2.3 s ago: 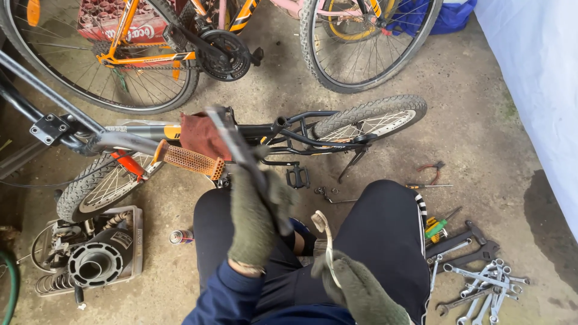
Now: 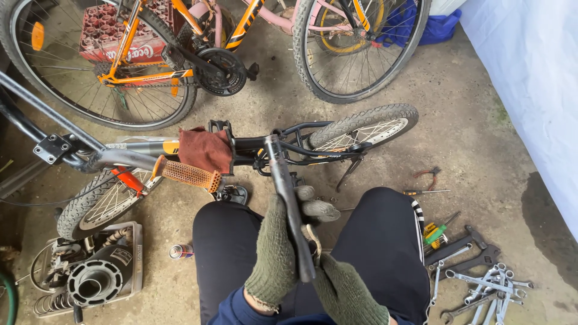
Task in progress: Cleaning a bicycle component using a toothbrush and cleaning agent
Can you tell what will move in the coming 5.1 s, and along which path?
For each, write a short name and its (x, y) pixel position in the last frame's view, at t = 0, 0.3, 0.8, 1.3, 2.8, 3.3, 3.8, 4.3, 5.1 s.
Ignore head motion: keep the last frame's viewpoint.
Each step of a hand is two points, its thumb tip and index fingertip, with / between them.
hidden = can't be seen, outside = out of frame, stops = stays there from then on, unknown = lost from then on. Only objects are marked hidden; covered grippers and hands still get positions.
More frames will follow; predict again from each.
dark metal seat post tube: (290, 208) (303, 217) (304, 219) (301, 217) (294, 231) (298, 234) (309, 243) (308, 240) (296, 233)
white and green toothbrush: (317, 249) (325, 243) (327, 247) (319, 254) (317, 254) (317, 245) (326, 236) (320, 239) (316, 248)
left hand: (276, 199)/(308, 187) (289, 207)/(324, 197) (287, 201)/(297, 171) (287, 204)/(299, 179) (281, 217)/(298, 196) (285, 214)/(308, 198) (298, 223)/(301, 193) (301, 217)/(301, 190) (284, 213)/(292, 186)
right hand: outside/(313, 314) (318, 272)/(312, 261) (323, 269)/(318, 258) (321, 273)/(316, 263) (320, 266)/(312, 266) (318, 265)/(311, 264) (327, 253)/(321, 244) (319, 269)/(313, 251) (317, 270)/(311, 258)

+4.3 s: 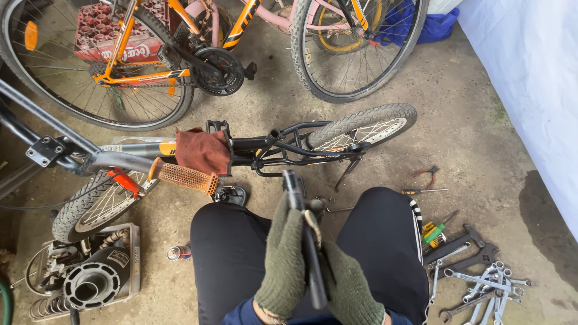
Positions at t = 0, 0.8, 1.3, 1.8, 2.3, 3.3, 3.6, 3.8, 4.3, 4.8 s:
dark metal seat post tube: (306, 238) (294, 231) (304, 239) (306, 240) (291, 236) (302, 236) (307, 239) (294, 234) (297, 239) (291, 247)
white and green toothbrush: (318, 237) (314, 245) (320, 234) (319, 235) (309, 247) (316, 221) (319, 218) (309, 235) (331, 219) (338, 218)
left hand: (299, 215)/(299, 188) (282, 211)/(290, 183) (294, 218)/(305, 191) (294, 217)/(305, 191) (275, 212)/(273, 179) (290, 215)/(285, 179) (295, 222)/(289, 189) (281, 214)/(279, 178) (290, 220)/(290, 184) (306, 243)/(307, 204)
right hand: (318, 267)/(312, 249) (315, 268)/(309, 256) (319, 256)/(312, 244) (320, 260)/(312, 243) (309, 270)/(305, 255) (317, 241)/(313, 236) (318, 243)/(314, 228) (311, 255)/(306, 239) (329, 231)/(331, 220) (337, 232)/(337, 216)

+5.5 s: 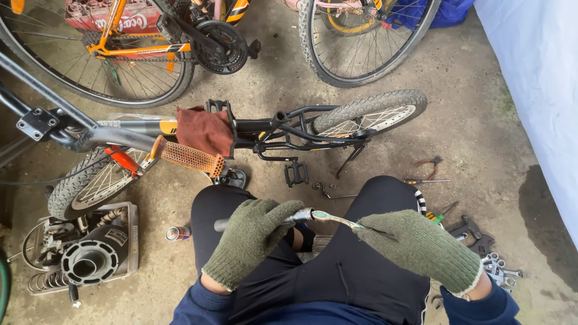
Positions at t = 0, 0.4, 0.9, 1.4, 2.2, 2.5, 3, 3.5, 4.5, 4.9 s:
dark metal seat post tube: (265, 219) (273, 224) (278, 231) (277, 235) (274, 231) (276, 233) stops
white and green toothbrush: (352, 224) (350, 227) (334, 215) (348, 220) (358, 212) (354, 217) (361, 214) (346, 220) (360, 216) (350, 222)
left hand: (287, 230)/(298, 204) (297, 238)/(311, 211) (308, 235)/(304, 220) (308, 238)/(302, 229) (305, 232)/(297, 224) (308, 235)/(301, 228) (306, 232)/(301, 222) (309, 238)/(303, 228) (308, 237)/(303, 226) (308, 241)/(304, 231)
right hand: (366, 237)/(357, 230) (360, 237)/(346, 202) (341, 213)/(335, 201) (355, 214)/(349, 206) (379, 198)/(375, 191) (372, 203)/(370, 197) (381, 203)/(380, 194) (352, 209)/(350, 203) (375, 201)/(373, 196) (360, 207)/(358, 202)

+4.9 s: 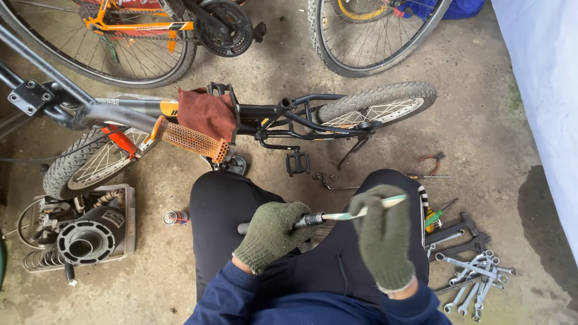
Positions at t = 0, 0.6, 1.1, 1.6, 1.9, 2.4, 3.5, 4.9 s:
dark metal seat post tube: (281, 224) (279, 222) (280, 216) (282, 181) (280, 180) (286, 184) (293, 171) (297, 201)
white and green toothbrush: (356, 214) (375, 210) (395, 205) (330, 213) (316, 221) (320, 223) (316, 213) (353, 156)
left hand: (311, 231)/(308, 221) (309, 229)/(304, 220) (306, 219)/(295, 211) (267, 155)/(281, 148) (265, 152)/(280, 148) (264, 162)/(280, 155) (279, 147)/(304, 138) (303, 200)/(312, 178)
right hand: (367, 199)/(365, 194) (395, 196)/(394, 191) (419, 193)/(419, 184) (343, 233)/(342, 224) (327, 251)/(328, 243) (328, 250)/(323, 227) (317, 243)/(318, 213) (345, 179)/(334, 159)

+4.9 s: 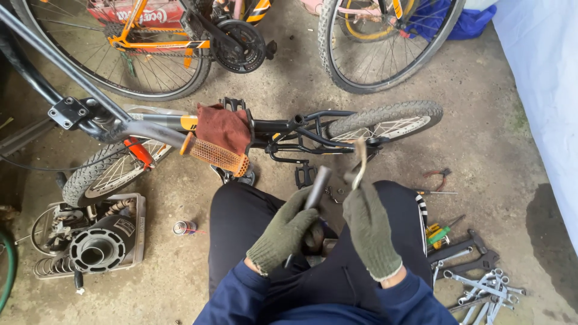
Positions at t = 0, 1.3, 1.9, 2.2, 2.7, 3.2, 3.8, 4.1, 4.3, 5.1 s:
dark metal seat post tube: (304, 215) (300, 204) (307, 200) (305, 196) (305, 204) (302, 206) (302, 208) (301, 204) stops
white and green toothbrush: (360, 173) (330, 184) (337, 181) (336, 185) (347, 165) (340, 184) (333, 194) (333, 186) (336, 182) (343, 180)
left hand: (311, 214)/(319, 193) (303, 169)/(314, 154) (289, 156)/(315, 146) (290, 153)/(316, 145) (297, 159)/(319, 149) (295, 164)/(312, 151) (300, 167)/(315, 153) (289, 166)/(312, 151) (299, 165)/(320, 150) (293, 165)/(312, 152)
right hand: (352, 195)/(342, 175) (335, 195)/(326, 183) (340, 191)/(330, 176) (340, 195)/(331, 177) (347, 172)/(344, 157) (345, 193)/(338, 177) (338, 204)/(331, 186) (336, 194)/(331, 180) (340, 193)/(332, 176) (348, 188)/(342, 173)

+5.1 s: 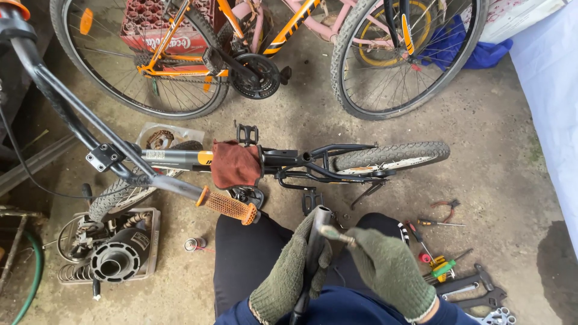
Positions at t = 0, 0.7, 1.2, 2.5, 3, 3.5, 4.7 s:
dark metal seat post tube: (310, 265) (311, 237) (334, 245) (311, 220) (324, 237) (336, 231) (319, 227)
white and green toothbrush: (349, 240) (400, 149) (390, 143) (363, 175) (366, 169) (362, 170) (352, 175)
left hand: (303, 233)/(321, 209) (333, 237)/(328, 196) (360, 249)/(357, 210) (329, 225)/(330, 196) (351, 243)/(348, 212) (360, 233)/(352, 203) (338, 228)/(336, 200)
right hand: (353, 248)/(348, 234) (399, 162)/(383, 155) (398, 140)/(392, 132) (369, 165)/(369, 162) (373, 157)/(376, 152) (378, 156)/(379, 155) (360, 164)/(359, 161)

